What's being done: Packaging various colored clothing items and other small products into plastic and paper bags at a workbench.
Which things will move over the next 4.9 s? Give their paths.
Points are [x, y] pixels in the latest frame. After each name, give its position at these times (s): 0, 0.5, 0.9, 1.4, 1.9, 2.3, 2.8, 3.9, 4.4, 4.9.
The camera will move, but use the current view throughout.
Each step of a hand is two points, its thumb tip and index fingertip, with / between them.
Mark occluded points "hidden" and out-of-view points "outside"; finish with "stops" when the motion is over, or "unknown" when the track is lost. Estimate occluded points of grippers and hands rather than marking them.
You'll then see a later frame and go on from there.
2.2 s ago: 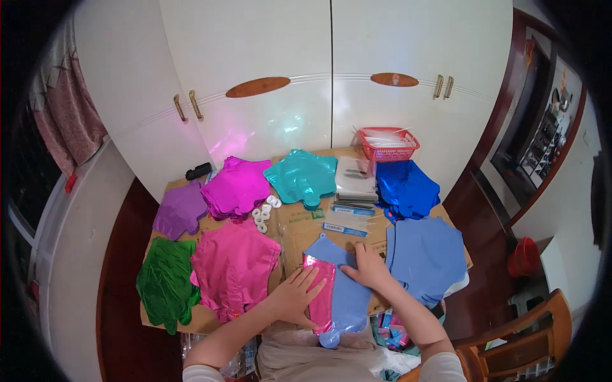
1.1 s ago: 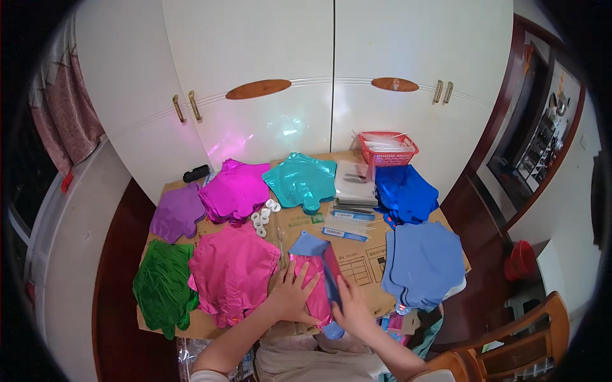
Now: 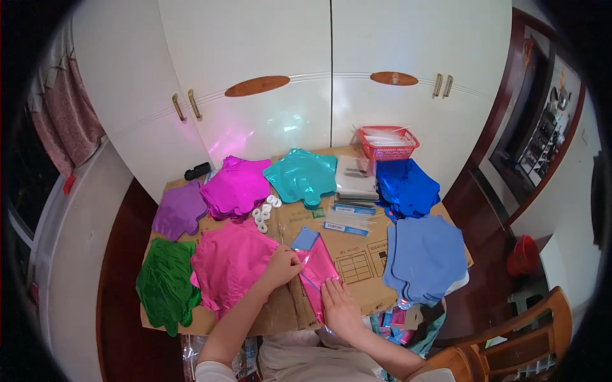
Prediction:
left hand: [302, 267]/[297, 266] [312, 274]/[315, 259] [324, 280]/[330, 259] [325, 273]/[321, 240] [323, 272]/[322, 240] [316, 254]/[309, 228] [305, 273]/[288, 256] [311, 279]/[301, 272] [305, 279]/[297, 274] [305, 280]/[296, 275]
right hand: [328, 304]/[326, 284] [326, 303]/[325, 286] [325, 305]/[325, 286] [340, 329]/[335, 310] [332, 289]/[331, 268] [337, 312]/[327, 285] [337, 313]/[325, 287] [336, 306]/[316, 282] stops

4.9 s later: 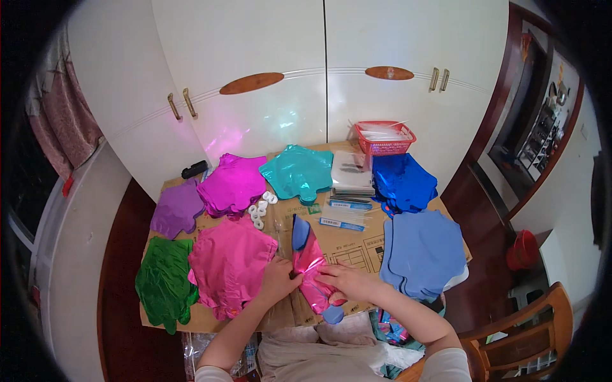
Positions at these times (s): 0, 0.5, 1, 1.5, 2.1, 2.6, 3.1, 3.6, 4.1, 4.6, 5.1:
pink and blue foil balloon bundle: [313, 271] [319, 285] [324, 290] [325, 291] [325, 295] [323, 297] [323, 297] [327, 308] [327, 295] [325, 289] [325, 282]
left hand: [301, 276]/[293, 271] [298, 279]/[299, 275] [300, 289]/[305, 276] [299, 292]/[306, 276] [295, 295]/[303, 278] [294, 297]/[301, 279] [310, 321]/[317, 303] [314, 331]/[318, 321] [305, 299]/[307, 293] [305, 287]/[306, 283] [305, 278]/[306, 277]
right hand: [332, 303]/[316, 276] [332, 302]/[321, 273] [339, 298]/[324, 280] [340, 293]/[328, 279] [330, 275]/[320, 269] [321, 287]/[310, 265] [321, 292]/[308, 272] [325, 309]/[314, 288] [348, 290]/[340, 280] [343, 277]/[336, 276] [335, 263]/[337, 258]

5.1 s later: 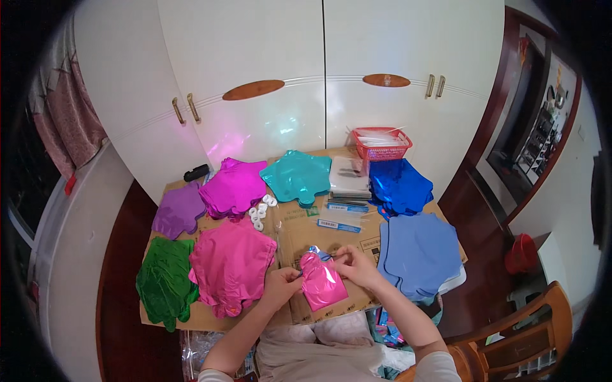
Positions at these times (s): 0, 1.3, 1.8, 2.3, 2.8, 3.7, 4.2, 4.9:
pink and blue foil balloon bundle: [322, 282] [324, 292] [322, 294] [321, 296] hidden hidden [323, 302] [307, 284]
brown backing card with blue barcode flap: hidden hidden hidden hidden hidden [354, 197] [347, 224] [315, 277]
left hand: [303, 278]/[304, 277] [304, 296]/[303, 293] [300, 300]/[302, 293] [312, 241]/[313, 239] [341, 203]/[340, 203] [340, 200]/[340, 200] [316, 235]/[319, 232] [290, 315]/[290, 301]
right hand: [333, 263]/[334, 259] [332, 281]/[327, 268] [329, 293]/[322, 274] [320, 321]/[319, 283] unknown

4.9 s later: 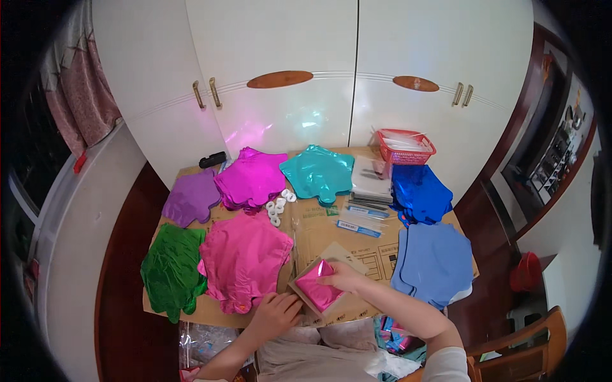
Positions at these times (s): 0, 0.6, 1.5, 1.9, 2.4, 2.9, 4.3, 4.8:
small white ribbon roll: [279, 209] [279, 209] [279, 209] [279, 209] [291, 218] [322, 259] hidden hidden
left hand: [299, 316]/[301, 303] [309, 321]/[309, 299] [308, 316]/[323, 307] [320, 314]/[329, 304] stops
right hand: [315, 282]/[312, 274] [316, 280]/[324, 261] [328, 282]/[316, 266] [302, 233]/[298, 228] [298, 224]/[299, 219] [331, 267]/[327, 259] [322, 269]/[323, 271] [305, 271]/[289, 257]

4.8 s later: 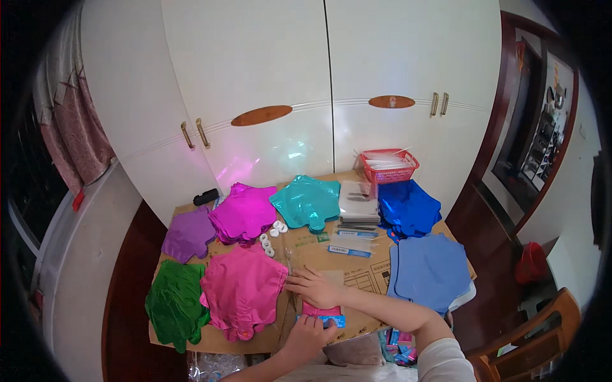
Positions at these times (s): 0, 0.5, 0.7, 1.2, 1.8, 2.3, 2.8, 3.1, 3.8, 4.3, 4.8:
pink and blue foil balloon bundle: [321, 305] [320, 304] [323, 303] [323, 304] [312, 299] [326, 322] [325, 322] [322, 317] [329, 303] [324, 294] [326, 295]
brown backing card with blue barcode flap: [321, 298] [321, 297] [322, 297] [322, 298] [310, 292] [328, 315] [327, 317] [324, 311] [330, 297] [325, 288] [325, 285]
clear plastic bag: hidden [356, 199] [358, 199] [355, 200] [358, 269] [359, 276] [346, 271] [338, 281] [333, 283] [326, 276] [322, 275]
left hand: [324, 332]/[330, 323] [323, 331]/[326, 321] [324, 330]/[327, 321] [325, 331]/[328, 322] [315, 324]/[316, 312] [321, 347]/[325, 341] [319, 347]/[323, 341] [319, 341]/[323, 334] [324, 327]/[328, 320] [322, 321]/[326, 313] [304, 310]/[303, 303]
right hand: [304, 296]/[287, 284] [306, 282]/[291, 270] [352, 209]/[348, 203] [360, 207]/[361, 204] [367, 285]/[367, 282] [345, 292]/[347, 290] [335, 301]/[331, 296] [331, 308]/[326, 302] [362, 291]/[368, 274] [336, 316]/[332, 313] [343, 312]/[339, 312]

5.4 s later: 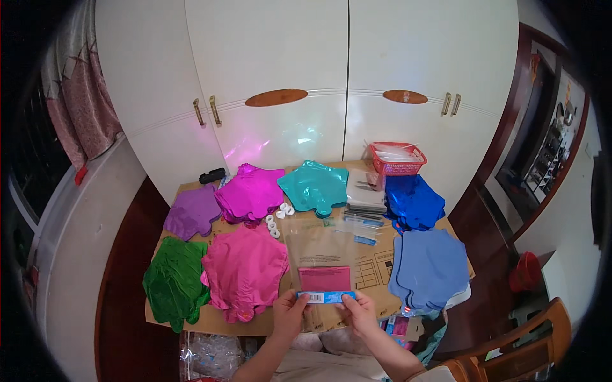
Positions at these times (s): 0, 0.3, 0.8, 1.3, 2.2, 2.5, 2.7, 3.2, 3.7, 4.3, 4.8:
pink and blue foil balloon bundle: [324, 280] [323, 280] [318, 279] [319, 274] [315, 290] [313, 306] [313, 310] [312, 307] [320, 296] stops
brown backing card with blue barcode flap: [324, 270] [321, 270] [317, 267] [318, 262] [322, 279] [323, 299] [323, 302] [323, 299] [326, 289] stops
clear plastic bag: [320, 257] [318, 257] [313, 255] [313, 254] [326, 272] [330, 294] [329, 298] [329, 294] [331, 286] stops
left hand: [305, 294]/[307, 294] [306, 295]/[307, 297] [302, 295]/[304, 296] [303, 294]/[306, 297] [301, 306]/[302, 301] [295, 317]/[297, 312] [294, 317]/[296, 314] [292, 315]/[293, 313] [300, 314]/[300, 306] [316, 322]/[315, 308] [317, 250]/[318, 248]
right hand: [344, 294]/[339, 295] [342, 293]/[338, 292] [342, 291]/[338, 284] [342, 290]/[340, 281] [357, 282]/[354, 272] [357, 282]/[351, 280] [357, 291]/[354, 290] [358, 291]/[353, 288] [353, 277]/[353, 277] [323, 290]/[321, 278] [316, 308]/[321, 278]

